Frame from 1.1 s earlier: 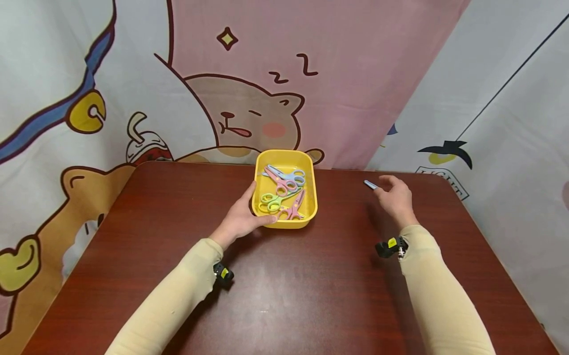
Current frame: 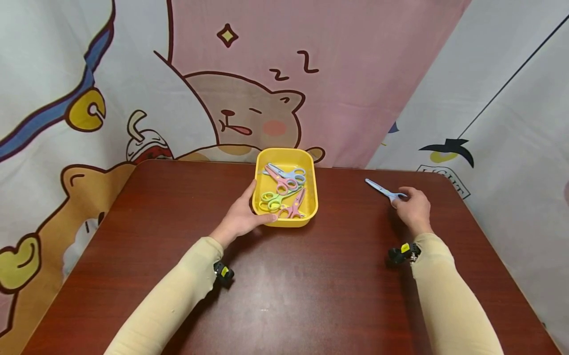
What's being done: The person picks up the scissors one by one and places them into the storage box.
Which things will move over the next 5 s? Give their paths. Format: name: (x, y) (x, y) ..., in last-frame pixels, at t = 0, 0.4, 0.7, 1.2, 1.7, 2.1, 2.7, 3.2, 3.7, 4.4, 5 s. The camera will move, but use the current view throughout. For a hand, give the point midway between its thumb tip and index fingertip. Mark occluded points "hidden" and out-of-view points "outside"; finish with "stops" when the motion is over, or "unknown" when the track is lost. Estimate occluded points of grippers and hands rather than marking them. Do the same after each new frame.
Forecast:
light blue scissors: (389, 194) (389, 194) (389, 194) (387, 194) (386, 195) (385, 194) (385, 195) (381, 194) (376, 190) (369, 183) (365, 178)
right hand: (405, 195) (407, 196) (408, 197) (407, 199) (403, 200) (403, 199) (404, 197) (398, 194) (392, 192) (387, 185) (383, 179)

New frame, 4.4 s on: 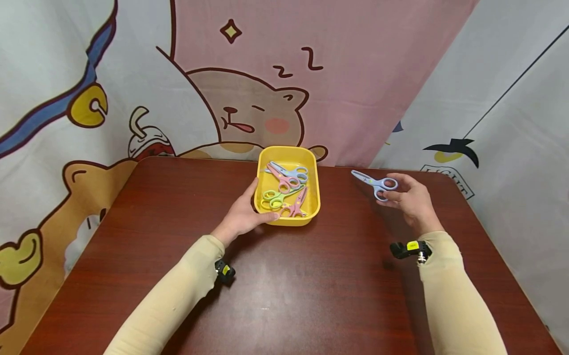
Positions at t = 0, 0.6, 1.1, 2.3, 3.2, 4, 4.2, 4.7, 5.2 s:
light blue scissors: (376, 183) (371, 178) (364, 173) (342, 167) (327, 167) (315, 169) (313, 169) (304, 171) (296, 175)
right hand: (391, 185) (387, 179) (380, 174) (359, 167) (343, 167) (330, 168) (328, 167) (319, 169) (309, 174)

